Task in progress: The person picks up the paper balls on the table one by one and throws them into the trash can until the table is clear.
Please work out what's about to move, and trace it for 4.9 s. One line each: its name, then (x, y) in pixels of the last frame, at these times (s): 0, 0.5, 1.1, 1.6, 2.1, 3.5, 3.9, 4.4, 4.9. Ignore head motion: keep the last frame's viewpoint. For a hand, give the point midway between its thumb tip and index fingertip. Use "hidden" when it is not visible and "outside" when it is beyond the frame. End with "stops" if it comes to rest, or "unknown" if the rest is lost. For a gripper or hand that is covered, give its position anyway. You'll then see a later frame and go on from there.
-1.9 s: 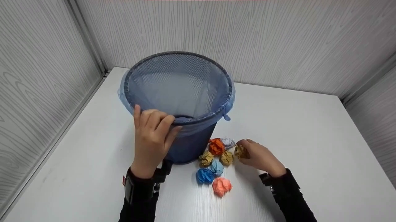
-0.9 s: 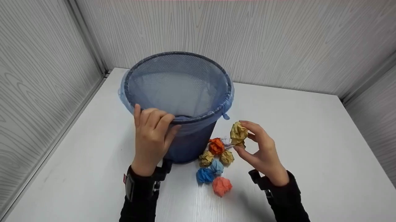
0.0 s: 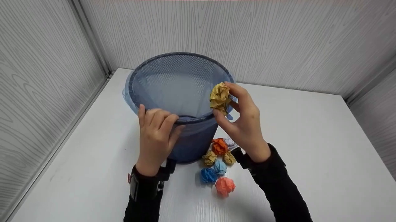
dark blue paper ball: (209, 176) (209, 176) (209, 176) (209, 176) (209, 176) (209, 171) (216, 166) (222, 159) (225, 153)
right hand: (218, 95) (215, 100) (231, 115) (236, 126) (220, 153) (208, 179) (217, 171) (221, 163) (224, 157)

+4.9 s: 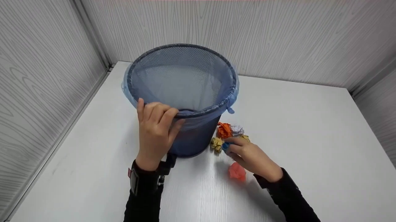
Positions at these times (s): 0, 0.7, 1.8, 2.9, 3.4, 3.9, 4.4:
dark blue paper ball: (226, 147) (244, 121) hidden hidden hidden hidden hidden
right hand: (226, 151) (241, 129) (198, 98) (224, 128) (227, 136) (227, 156) (229, 169)

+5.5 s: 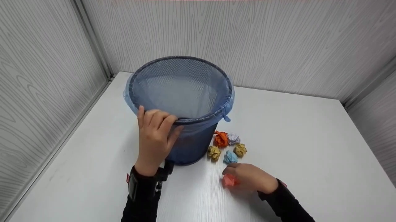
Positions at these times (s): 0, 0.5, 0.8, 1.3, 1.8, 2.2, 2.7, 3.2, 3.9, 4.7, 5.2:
pink paper ball: (230, 180) (229, 167) (232, 158) (253, 137) (235, 102) (218, 97) (213, 98) hidden hidden hidden hidden
right hand: (226, 177) (222, 165) (224, 155) (244, 133) (226, 100) (211, 95) (209, 95) (210, 98) (225, 120) (231, 136) (235, 144)

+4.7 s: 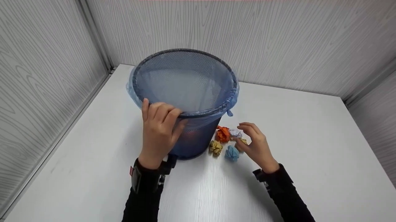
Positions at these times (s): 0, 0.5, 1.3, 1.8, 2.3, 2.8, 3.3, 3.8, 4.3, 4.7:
mustard yellow paper ball: (242, 145) (242, 145) (244, 147) (245, 144) (245, 130) (248, 115) (250, 104) (224, 92) hidden hidden
right hand: (234, 131) (236, 139) (238, 147) (238, 144) (238, 128) (242, 115) (240, 103) (218, 92) (223, 98) (233, 107)

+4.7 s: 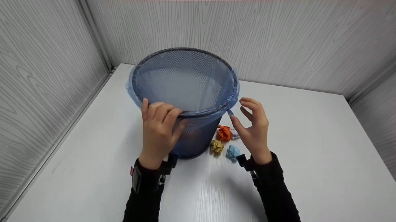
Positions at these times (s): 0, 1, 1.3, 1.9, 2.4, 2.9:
orange paper ball: (224, 133) (224, 133) (224, 136) (225, 138) (227, 135) (231, 120)
right hand: (233, 107) (219, 129) (219, 135) (221, 137) (222, 134) (227, 118)

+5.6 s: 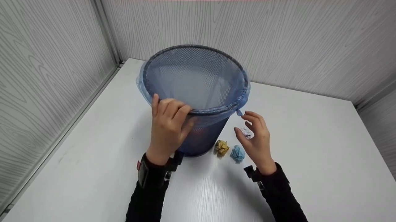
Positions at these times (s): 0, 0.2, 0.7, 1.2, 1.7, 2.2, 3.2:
light blue paper ball: (238, 154) (238, 154) (238, 154) (237, 153) (246, 135) (252, 120) (232, 96)
right hand: (237, 119) (234, 125) (233, 144) (232, 150) (241, 131) (245, 116) (225, 95)

